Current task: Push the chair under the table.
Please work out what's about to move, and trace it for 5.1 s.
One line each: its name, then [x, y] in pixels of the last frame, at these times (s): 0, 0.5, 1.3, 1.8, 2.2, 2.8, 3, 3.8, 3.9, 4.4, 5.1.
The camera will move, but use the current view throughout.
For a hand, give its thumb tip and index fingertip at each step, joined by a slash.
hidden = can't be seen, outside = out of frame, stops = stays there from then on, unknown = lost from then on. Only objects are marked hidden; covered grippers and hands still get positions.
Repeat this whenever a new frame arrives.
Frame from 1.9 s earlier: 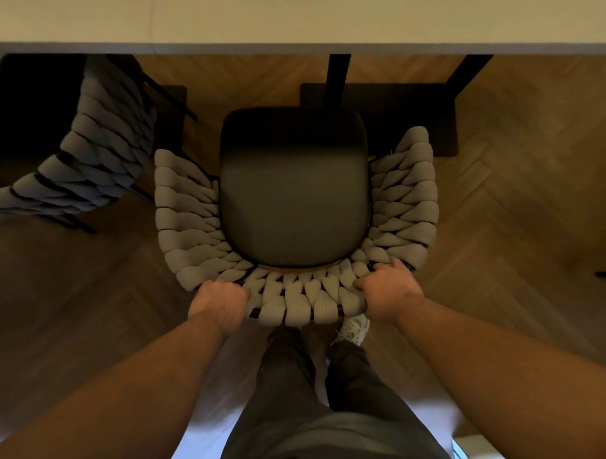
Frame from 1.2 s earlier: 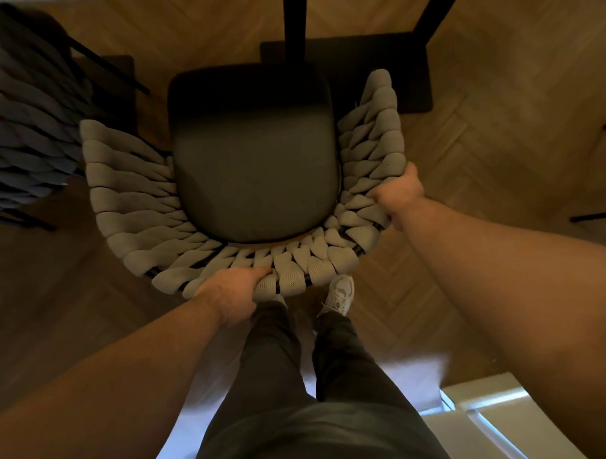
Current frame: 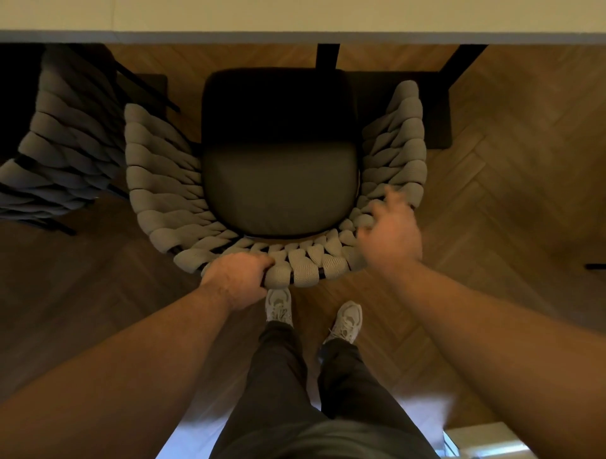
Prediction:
woven chair with dark gray seat: [279, 180] [290, 183] [309, 158] [305, 158] [313, 158] [306, 154] [304, 150] [318, 100] [318, 100] [318, 100] hidden
left hand: [265, 286]/[274, 265] [222, 274]/[227, 266] [225, 212]/[234, 208] [229, 213]/[241, 206] [241, 205]/[252, 199] [243, 204]/[252, 201] [245, 207]/[256, 199] [430, 220]/[435, 209] [475, 223]/[479, 213] outside outside
right hand: [352, 232]/[360, 212] [344, 268]/[336, 256] [356, 211]/[342, 200] [359, 208]/[350, 204] [369, 211]/[363, 210] [370, 209]/[369, 209] [370, 206]/[370, 202] [545, 325]/[537, 310] [592, 343]/[583, 329] outside outside

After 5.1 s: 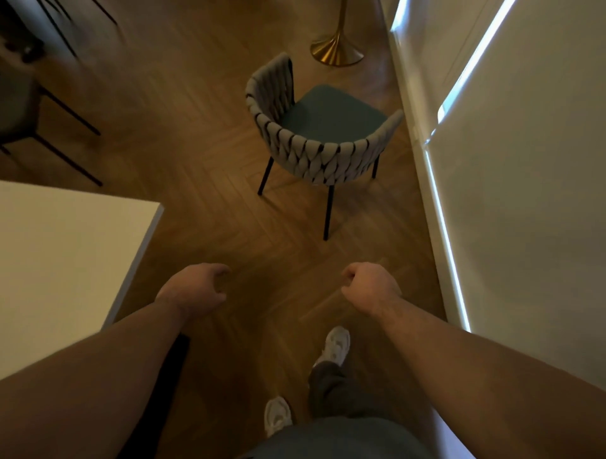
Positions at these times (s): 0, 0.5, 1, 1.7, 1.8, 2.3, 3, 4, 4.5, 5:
woven chair with teal seat: [322, 128] [322, 128] [322, 128] [320, 126] [321, 127] [330, 142] [336, 183] [337, 242] [321, 284] [297, 356]
left hand: [225, 293]/[229, 266] [263, 192]/[265, 173] [262, 133]/[273, 118] [271, 131]/[278, 129] [273, 131]/[277, 131] [302, 159]/[303, 160] [348, 227]/[339, 224] [368, 323]/[361, 311] [375, 391]/[367, 374] outside
right hand: [342, 286]/[344, 272] [353, 186]/[351, 178] [330, 147]/[332, 137] [328, 150]/[323, 151] [329, 150]/[325, 151] [365, 172]/[358, 174] [406, 211]/[393, 211] [426, 277]/[404, 282] [420, 310]/[400, 319] [408, 378]/[389, 391]

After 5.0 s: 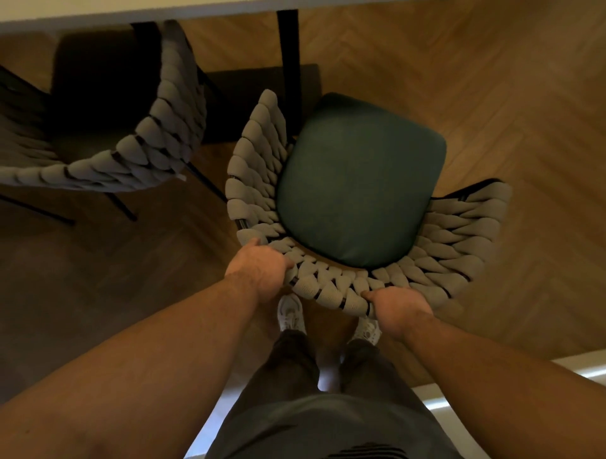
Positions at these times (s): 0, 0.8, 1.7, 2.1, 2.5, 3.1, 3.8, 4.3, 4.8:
woven chair with teal seat: [358, 203] [320, 186] [320, 182] [311, 169] [308, 161] [310, 162] [306, 129] stops
left hand: [281, 277]/[290, 269] [293, 273]/[292, 258] [230, 236]/[218, 225] [204, 201]/[194, 187] [197, 183]/[182, 164] [225, 222]/[236, 205] [255, 181]/[261, 176] [257, 155]/[264, 152] [262, 165]/[262, 152]
right hand: [384, 303]/[361, 288] [388, 254]/[370, 251] [278, 274]/[273, 257] [296, 254]/[287, 236] [304, 244]/[299, 226] [329, 239]/[320, 232] [363, 167]/[357, 171] [363, 143]/[356, 147] [359, 148]/[354, 149]

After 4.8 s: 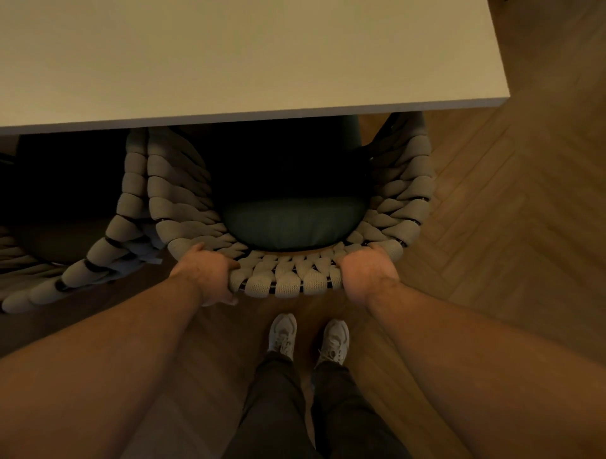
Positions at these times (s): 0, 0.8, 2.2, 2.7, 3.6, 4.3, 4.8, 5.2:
left hand: [238, 295]/[239, 271] [375, 225]/[358, 219] outside outside outside outside outside outside
right hand: [350, 275]/[344, 270] [505, 278]/[493, 268] outside outside outside outside outside outside

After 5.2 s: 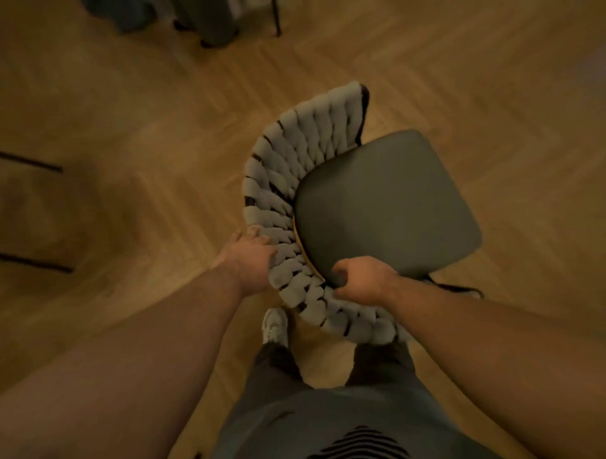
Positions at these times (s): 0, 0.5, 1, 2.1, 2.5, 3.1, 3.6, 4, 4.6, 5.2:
woven chair with gray seat: [355, 208] [364, 214] [362, 222] [359, 222] [368, 261] [391, 351] [423, 446] outside outside outside
left hand: [267, 270]/[278, 245] [255, 275]/[280, 243] [245, 244]/[278, 241] [254, 201]/[272, 221] [269, 236]/[284, 258] [301, 340]/[311, 358] [351, 449]/outside outside outside outside
right hand: [333, 292]/[334, 273] [308, 326]/[317, 297] [292, 310]/[310, 295] [288, 304]/[293, 294] [286, 350]/[293, 340] outside outside outside outside outside

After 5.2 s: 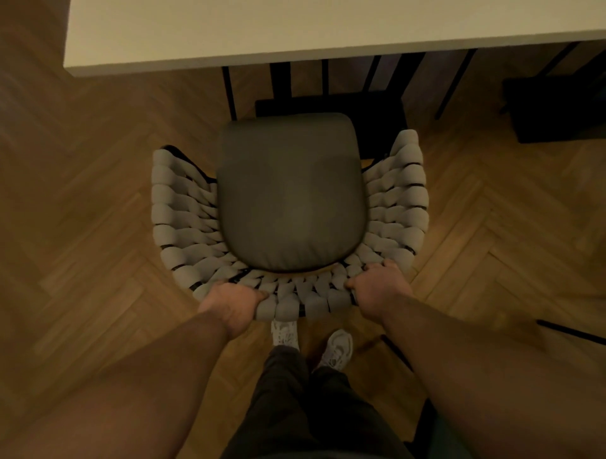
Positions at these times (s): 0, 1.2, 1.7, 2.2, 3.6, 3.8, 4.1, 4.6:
woven chair with gray seat: [292, 216] [301, 206] [296, 199] [296, 177] [304, 166] [297, 148] [293, 135] [294, 138]
left hand: [245, 301]/[267, 289] [331, 307]/[341, 275] [326, 301]/[338, 273] [339, 265]/[344, 243] [261, 257]/[265, 251] [247, 229]/[253, 231] [239, 208]/[245, 211] [245, 208]/[255, 205]
right hand: [363, 289]/[349, 284] [392, 213]/[405, 188] [403, 210]/[408, 207] [410, 172]/[415, 167] [355, 243]/[358, 240] [344, 225]/[345, 224] [333, 204]/[334, 204] [343, 204]/[339, 205]

